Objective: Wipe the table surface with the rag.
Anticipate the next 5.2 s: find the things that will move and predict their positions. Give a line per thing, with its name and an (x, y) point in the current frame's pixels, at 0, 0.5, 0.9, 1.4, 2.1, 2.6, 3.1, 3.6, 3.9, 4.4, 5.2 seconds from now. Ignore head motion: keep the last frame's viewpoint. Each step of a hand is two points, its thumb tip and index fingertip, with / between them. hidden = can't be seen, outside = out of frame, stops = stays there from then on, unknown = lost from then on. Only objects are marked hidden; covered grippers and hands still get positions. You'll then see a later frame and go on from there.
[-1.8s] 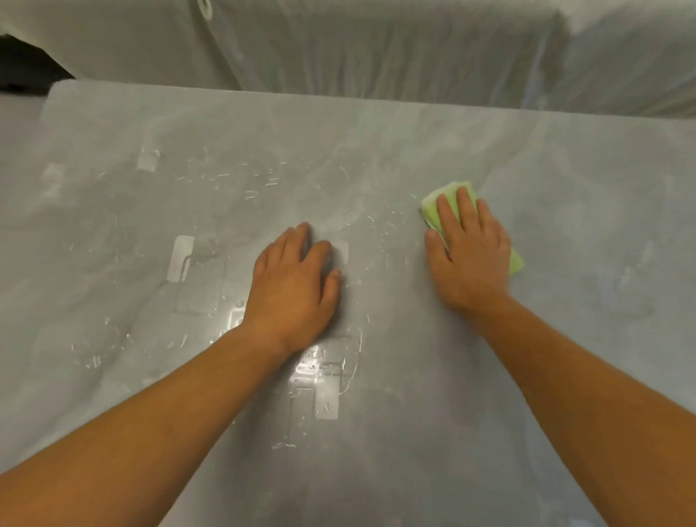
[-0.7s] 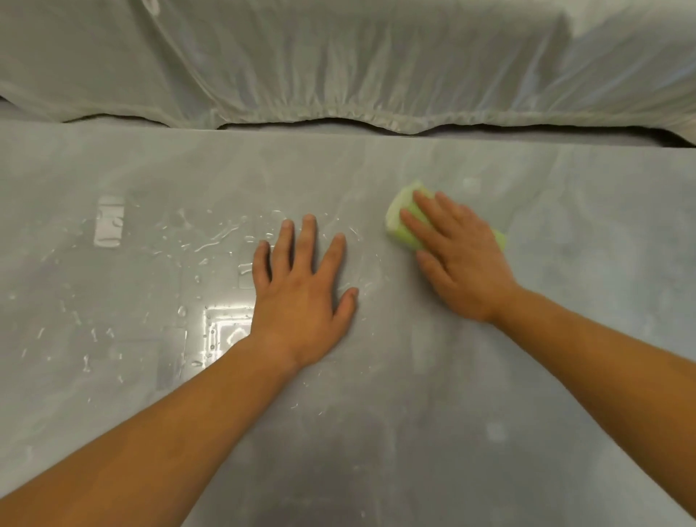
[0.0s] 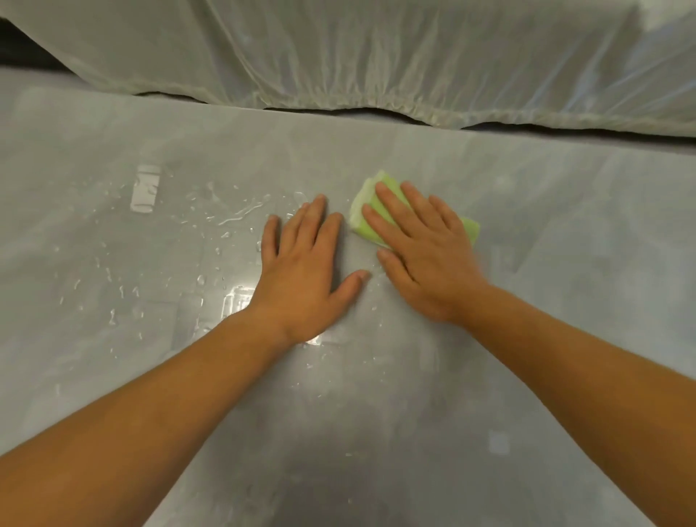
folded light green rag: (411, 217) (394, 230) (410, 301) (432, 335) outside outside outside (337, 426) (315, 429) (350, 295) (320, 174)
left hand: (364, 267)/(337, 212) (309, 276)/(304, 241) (298, 338)/(294, 296) (294, 411)/(296, 363) (273, 496)/(285, 434) outside/(273, 462) (219, 523)/(236, 461) (200, 459)/(207, 405) (196, 444)/(200, 401) (210, 331)/(206, 273) (220, 281)/(209, 227)
right hand: (383, 248)/(369, 208) (373, 260)/(350, 225) (387, 334)/(365, 292) (402, 361)/(391, 311) outside/(321, 512) outside outside/(298, 496) (290, 437)/(313, 376) (282, 458)/(278, 401) (312, 304)/(322, 259) (285, 184)/(290, 150)

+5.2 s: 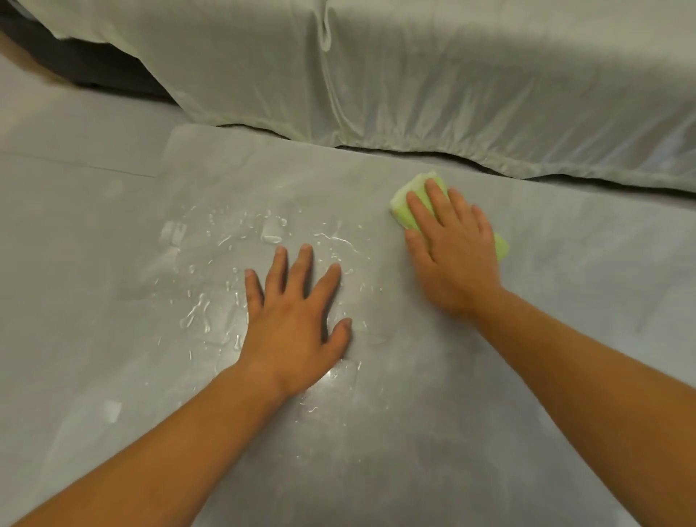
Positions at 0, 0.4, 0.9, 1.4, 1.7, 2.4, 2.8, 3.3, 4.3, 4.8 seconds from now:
folded light green rag: (446, 223) (415, 197) (394, 214) (375, 364) (391, 373) outside outside outside (274, 515) (309, 422)
left hand: (348, 318)/(336, 264) (347, 317)/(335, 265) (337, 317)/(322, 259) (302, 372)/(306, 318) (280, 435)/(288, 370) outside/(268, 466) outside/(230, 525) outside/(227, 524) outside/(161, 491) (169, 483)/(174, 428)
right hand: (413, 230)/(414, 196) (383, 206)/(383, 173) (359, 223)/(363, 188) (339, 387)/(342, 335) (348, 381)/(366, 329) outside/(357, 486) outside outside outside/(254, 457) (263, 420)/(292, 367)

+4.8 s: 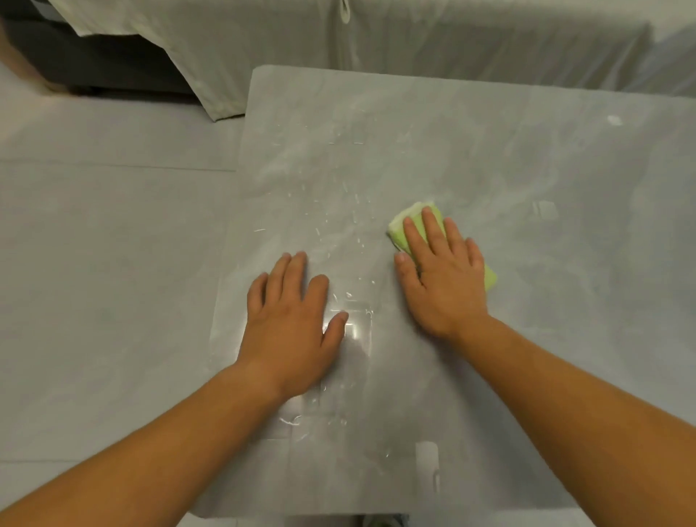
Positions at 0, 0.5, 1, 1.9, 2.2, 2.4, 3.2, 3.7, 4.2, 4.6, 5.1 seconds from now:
folded light green rag: (439, 251) (422, 152) (407, 115) (389, 181) (409, 172) (398, 250) (404, 333) (385, 446) (356, 446) (360, 406) (376, 259)
left hand: (342, 309)/(325, 281) (337, 174)/(317, 146) (338, 169)/(316, 147) (322, 173)/(314, 138) (327, 204)/(318, 180) (328, 245)/(323, 215) (307, 366)/(303, 315) (296, 393)/(298, 337) (283, 394)/(294, 341) (285, 392)/(293, 339) (283, 270)/(283, 229)
right hand: (403, 255)/(409, 221) (388, 156)/(392, 136) (380, 126)/(377, 109) (367, 205)/(356, 179) (378, 185)/(381, 158) (376, 279)/(363, 243) (368, 364)/(366, 316) (349, 498)/(340, 430) (329, 493)/(312, 434) (331, 438)/(321, 381) (346, 276)/(342, 242)

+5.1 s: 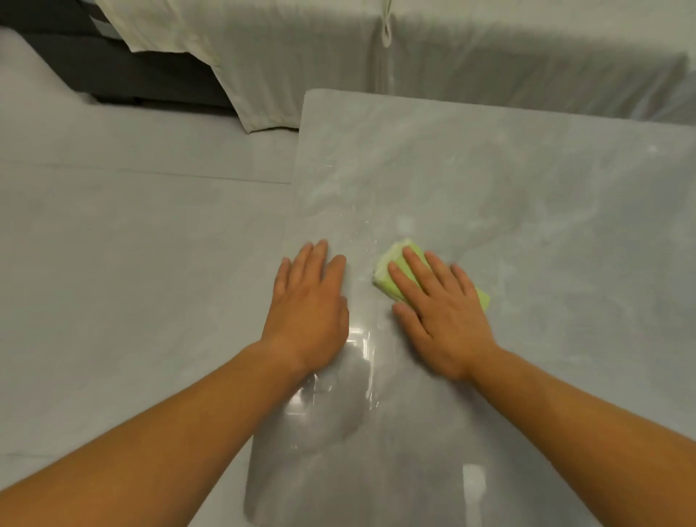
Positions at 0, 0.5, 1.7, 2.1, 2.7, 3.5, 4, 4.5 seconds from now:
folded light green rag: (427, 284) (433, 172) (374, 125) (387, 133) (338, 123) (411, 206) (406, 193) (360, 159)
left hand: (339, 291)/(339, 250) (353, 204)/(350, 183) (359, 213)/(346, 184) (354, 219)/(344, 182) (351, 231)/(343, 194) (357, 243)/(338, 205) (362, 262)/(339, 225) (358, 276)/(336, 238)
right hand: (400, 299)/(393, 264) (406, 175)/(406, 154) (358, 137)/(350, 121) (370, 142)/(365, 125) (325, 142)/(310, 128) (394, 233)/(378, 209) (386, 211)/(372, 190) (348, 180)/(328, 163)

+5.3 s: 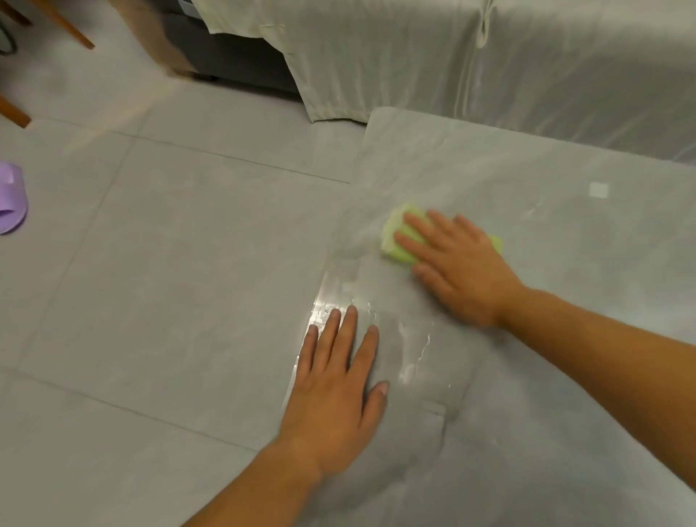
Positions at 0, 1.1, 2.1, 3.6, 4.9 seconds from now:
folded light green rag: (437, 239) (387, 281) (481, 347) (364, 425) (337, 515)
left hand: (381, 379)/(370, 327) (358, 412)/(354, 351) (353, 467)/(350, 401) outside/(304, 458) outside/(262, 488)
right hand: (420, 263)/(401, 233) (353, 297)/(354, 257) (453, 356)/(453, 311) (338, 467)/(325, 410) outside/(297, 492)

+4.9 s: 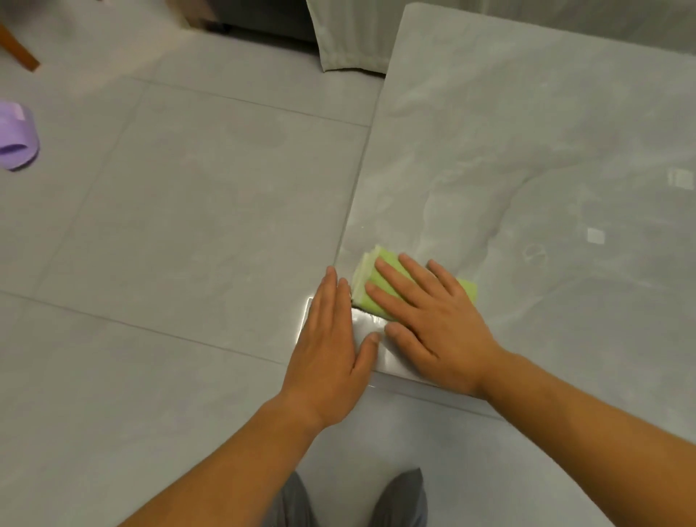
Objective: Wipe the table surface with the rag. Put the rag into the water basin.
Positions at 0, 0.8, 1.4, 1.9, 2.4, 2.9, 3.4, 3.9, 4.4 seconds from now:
folded light green rag: (410, 288) (409, 284) (396, 332) (518, 342) (530, 365) (658, 433) outside outside outside
left hand: (376, 329)/(341, 275) (369, 318)/(341, 268) (357, 303)/(332, 269) (452, 326)/(446, 293) (521, 327)/(482, 303) (653, 377)/(609, 346) outside outside outside
right hand: (388, 320)/(369, 284) (381, 311)/(372, 272) (367, 364)/(358, 317) (496, 354)/(481, 312) (539, 378)/(559, 360) (668, 439)/(681, 436) outside unknown

